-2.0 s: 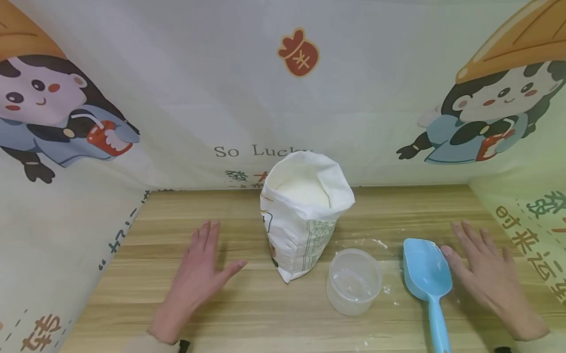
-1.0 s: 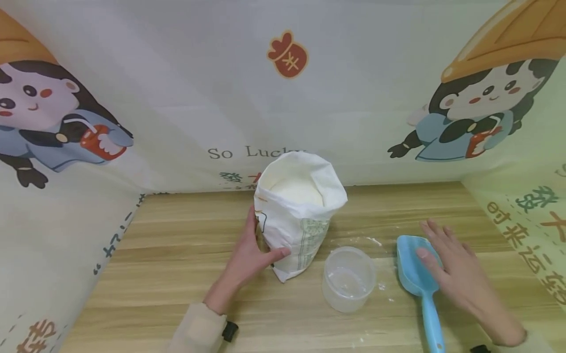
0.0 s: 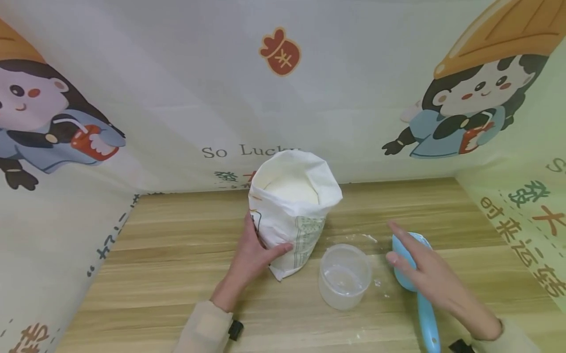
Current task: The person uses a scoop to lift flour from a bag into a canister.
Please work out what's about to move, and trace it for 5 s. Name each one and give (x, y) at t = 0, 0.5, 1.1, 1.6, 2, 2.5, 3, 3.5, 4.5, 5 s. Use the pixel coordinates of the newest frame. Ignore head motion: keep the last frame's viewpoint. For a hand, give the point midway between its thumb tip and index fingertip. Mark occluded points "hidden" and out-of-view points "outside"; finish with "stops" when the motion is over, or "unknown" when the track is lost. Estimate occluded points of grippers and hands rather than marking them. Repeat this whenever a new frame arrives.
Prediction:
clear plastic canister: (345, 277) (345, 277) (351, 271) (360, 257) stops
light blue plastic scoop: (417, 277) (417, 277) (417, 277) (417, 277) (417, 277) (417, 277) (417, 274) (416, 272) (418, 267) (419, 262)
right hand: (373, 233) (342, 260) (343, 256) (353, 241) (361, 241) (398, 251) (401, 258) (413, 265) (416, 282) (418, 275)

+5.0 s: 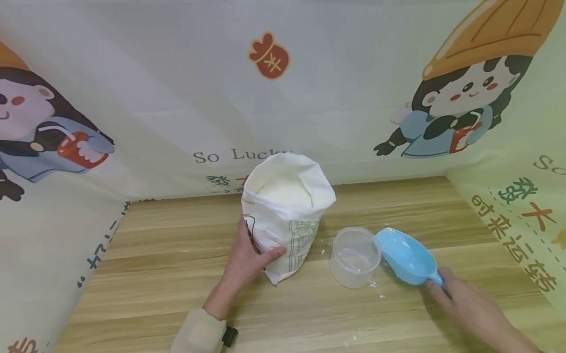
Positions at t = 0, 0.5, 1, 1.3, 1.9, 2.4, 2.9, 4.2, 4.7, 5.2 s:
light blue plastic scoop: (413, 262) (422, 241) (418, 207) (400, 192) (361, 174) (340, 176) (324, 184) (310, 188) (305, 188) (303, 187)
right hand: (413, 275) (422, 257) (420, 226) (406, 209) (380, 188) (364, 183) (339, 185) (315, 188) (309, 190) (310, 191)

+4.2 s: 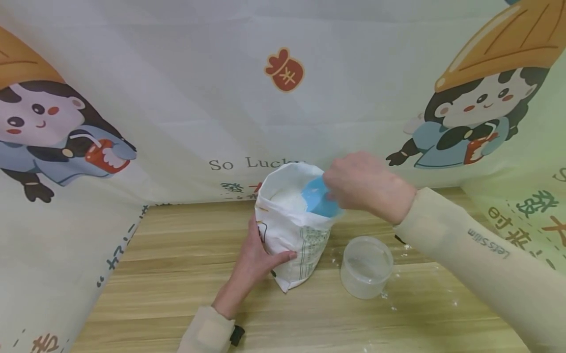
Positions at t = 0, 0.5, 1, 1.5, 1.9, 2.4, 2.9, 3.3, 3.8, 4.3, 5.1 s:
light blue plastic scoop: (322, 195) (316, 195) (315, 194) (310, 193) (311, 193) (312, 192) (315, 193) (316, 193) (324, 189) (338, 187) (373, 194)
right hand: (326, 196) (320, 197) (321, 198) (324, 200) (326, 201) (327, 201) (331, 204) (330, 203) (336, 199) (351, 199) (383, 205)

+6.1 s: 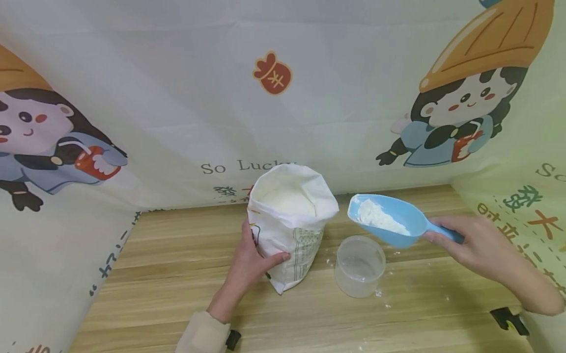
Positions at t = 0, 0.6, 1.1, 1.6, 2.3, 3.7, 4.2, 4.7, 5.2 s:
light blue plastic scoop: (395, 221) (400, 237) (405, 244) (402, 252) (404, 251) (391, 249) (387, 248) (382, 248) (380, 248)
right hand: (405, 229) (411, 240) (416, 246) (413, 252) (415, 253) (394, 246) (389, 245) (391, 240) (392, 236)

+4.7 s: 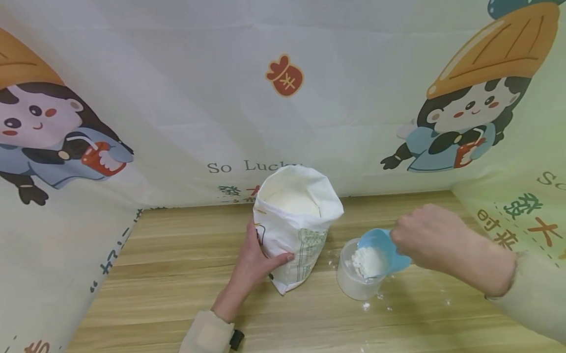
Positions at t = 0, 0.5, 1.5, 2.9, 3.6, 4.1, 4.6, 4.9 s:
light blue plastic scoop: (386, 250) (385, 250) (397, 252) (372, 206) (336, 200) (327, 199) (316, 200) (312, 201)
right hand: (396, 242) (397, 239) (406, 252) (385, 219) (356, 209) (345, 203) (326, 202) (320, 202)

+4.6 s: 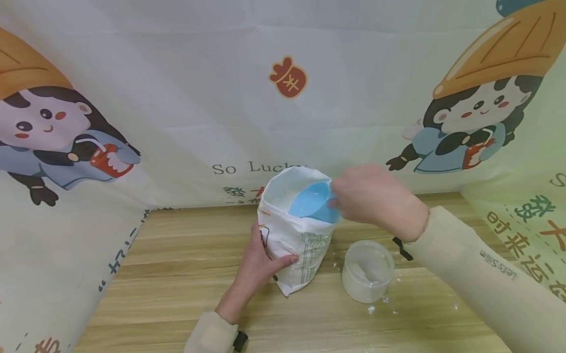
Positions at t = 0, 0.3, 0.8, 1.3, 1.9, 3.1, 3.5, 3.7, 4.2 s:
light blue plastic scoop: (320, 201) (316, 203) (311, 203) (308, 203) (307, 204) (308, 201) (310, 199) (312, 198) (319, 196)
right hand: (330, 204) (323, 203) (315, 206) (312, 211) (314, 212) (323, 214) (327, 214) (329, 214) (337, 213)

